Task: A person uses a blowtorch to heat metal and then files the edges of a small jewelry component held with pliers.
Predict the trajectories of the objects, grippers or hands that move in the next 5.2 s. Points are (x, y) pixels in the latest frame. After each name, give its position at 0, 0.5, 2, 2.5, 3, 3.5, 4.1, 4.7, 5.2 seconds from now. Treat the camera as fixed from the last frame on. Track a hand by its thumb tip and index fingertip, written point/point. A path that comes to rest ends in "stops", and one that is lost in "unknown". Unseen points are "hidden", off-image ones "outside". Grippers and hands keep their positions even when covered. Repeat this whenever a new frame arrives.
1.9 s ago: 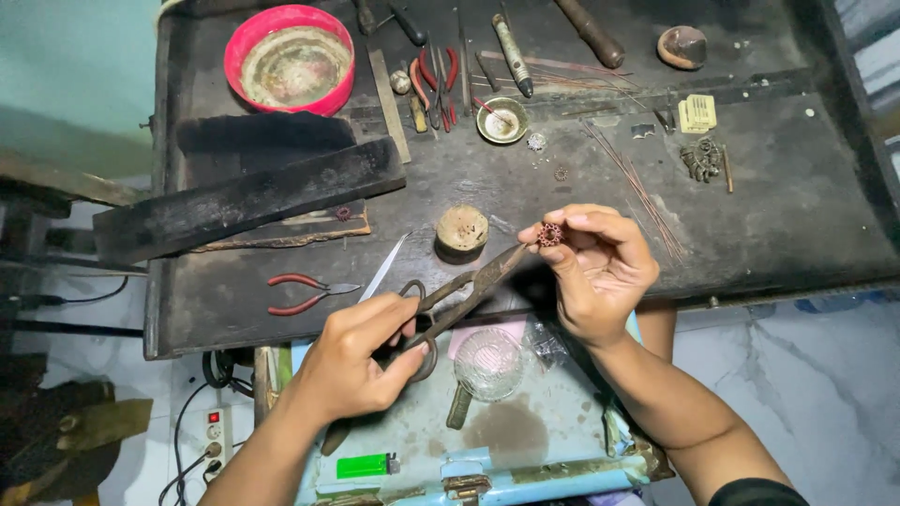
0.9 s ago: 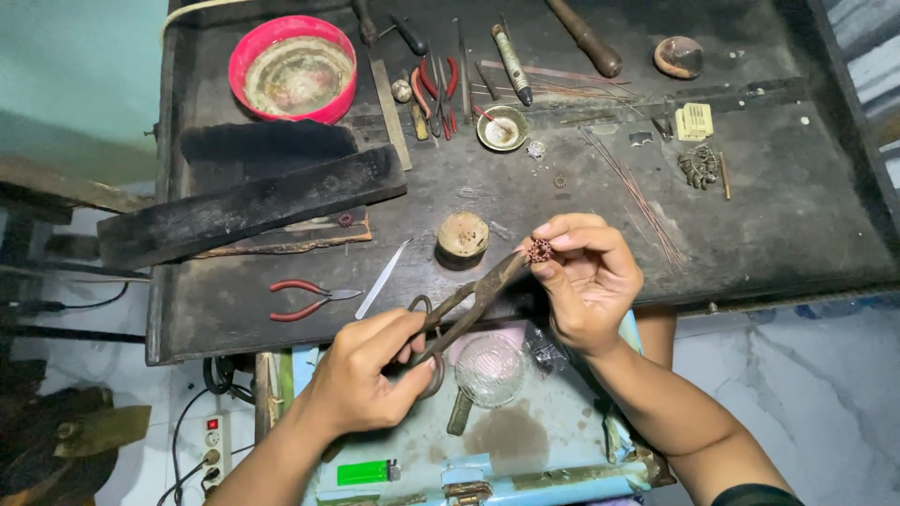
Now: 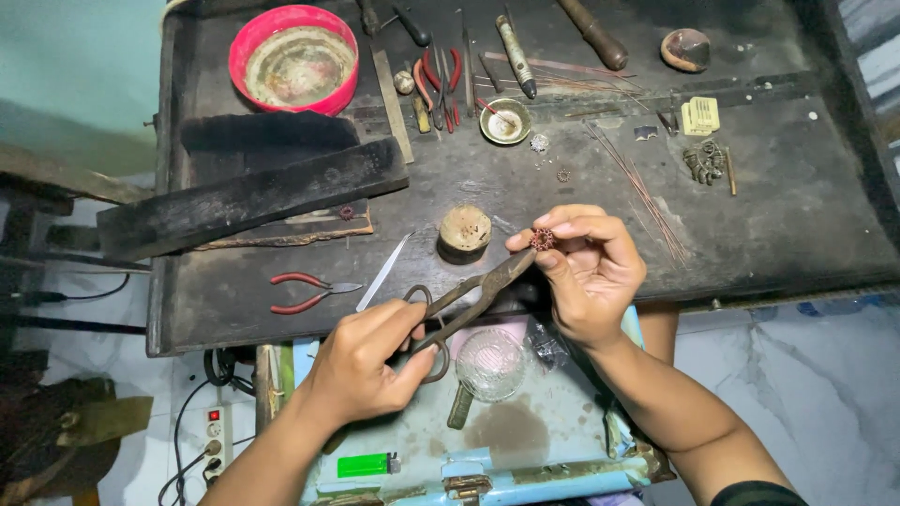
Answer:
small copper filigree jewelry piece: (543, 239) (539, 236) (527, 240) (524, 242) stops
left hand: (424, 350)/(432, 313) (445, 337)/(442, 318) (427, 355)/(431, 338) (429, 357)/(433, 336) (427, 359)/(432, 342) (426, 358)/(437, 336) stops
right hand: (541, 255)/(563, 232) (542, 244)/(557, 228) (527, 257)/(540, 230) (524, 260)/(539, 238) (523, 261)/(537, 240) (525, 260)/(536, 243) (527, 259)/(544, 232) (521, 260)/(535, 243) (523, 258)/(535, 241)

